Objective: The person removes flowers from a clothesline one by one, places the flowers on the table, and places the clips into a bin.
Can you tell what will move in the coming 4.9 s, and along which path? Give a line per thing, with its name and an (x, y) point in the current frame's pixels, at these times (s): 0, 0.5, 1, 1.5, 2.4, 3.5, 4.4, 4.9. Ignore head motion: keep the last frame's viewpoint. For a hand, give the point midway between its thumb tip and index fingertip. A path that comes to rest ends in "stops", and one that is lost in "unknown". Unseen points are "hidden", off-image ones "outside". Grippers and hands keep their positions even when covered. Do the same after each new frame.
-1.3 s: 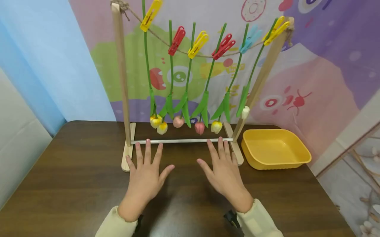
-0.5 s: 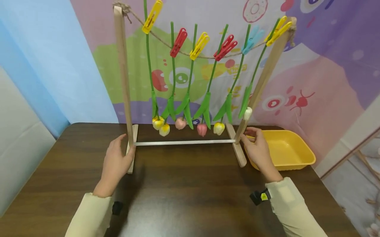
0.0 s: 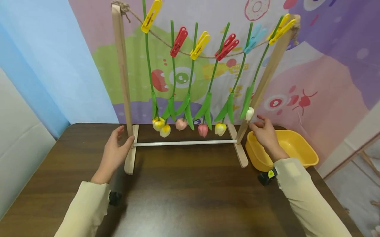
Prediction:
left hand: (129, 130) (132, 124) (135, 123) (135, 127) (135, 127) (135, 123) (130, 131) (133, 126)
right hand: (249, 118) (242, 116) (243, 115) (244, 116) (244, 118) (245, 117) (234, 139) (217, 137)

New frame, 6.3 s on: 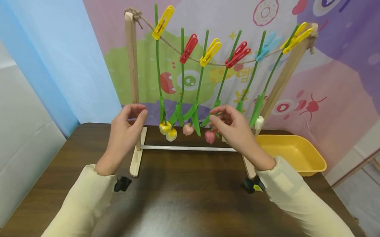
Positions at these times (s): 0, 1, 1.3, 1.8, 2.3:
left hand: (146, 110) (153, 86) (157, 78) (164, 70) (165, 67)
right hand: (207, 115) (184, 63) (178, 46) (172, 29) (167, 27)

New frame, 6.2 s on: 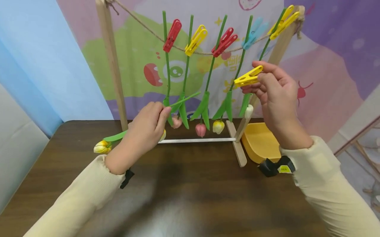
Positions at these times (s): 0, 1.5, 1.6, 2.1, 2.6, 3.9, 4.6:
yellow tulip: (142, 124) (150, 153) (151, 154) (159, 157) (163, 158) (164, 159) (165, 161)
yellow clothespin: (249, 76) (278, 116) (278, 117) (275, 123) (270, 128) (256, 138) (254, 138)
left hand: (166, 116) (182, 148) (183, 149) (189, 154) stops
right hand: (250, 71) (276, 110) (275, 112) (272, 118) (268, 122) (255, 132) (254, 133)

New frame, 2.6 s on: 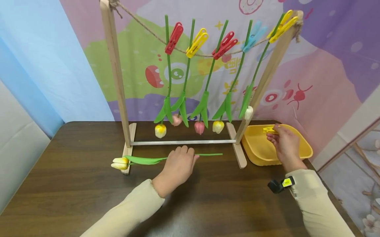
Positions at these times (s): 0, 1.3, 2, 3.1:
yellow clothespin: (270, 130) (256, 140) stops
right hand: (268, 124) (255, 134) (254, 135) (250, 141)

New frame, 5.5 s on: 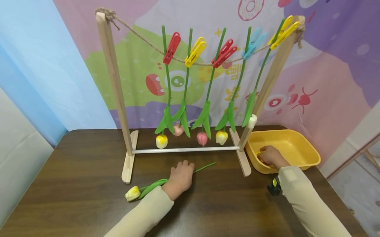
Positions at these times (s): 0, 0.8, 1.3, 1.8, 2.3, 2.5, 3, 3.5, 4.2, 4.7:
left hand: (189, 171) (178, 167) (169, 165) (164, 153) (159, 129) (158, 121) (160, 103) (165, 91) (174, 81) (171, 84)
right hand: (255, 151) (252, 143) (243, 143) (229, 142) (212, 126) (207, 119) (193, 93) (179, 57) (177, 39) (177, 38)

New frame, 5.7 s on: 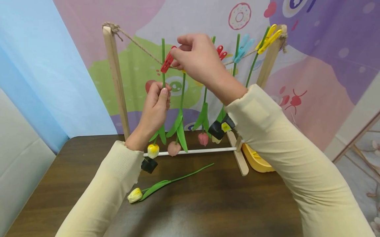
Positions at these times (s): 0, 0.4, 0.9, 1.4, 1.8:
yellow tulip: (163, 108) (162, 107) (158, 107) (150, 109) (149, 113)
red clothespin: (168, 60) (167, 62) (167, 64) (169, 54) (172, 44)
left hand: (168, 91) (168, 90) (165, 91) (158, 95) (158, 97)
right hand: (173, 48) (171, 53) (170, 56) (175, 48) (179, 39)

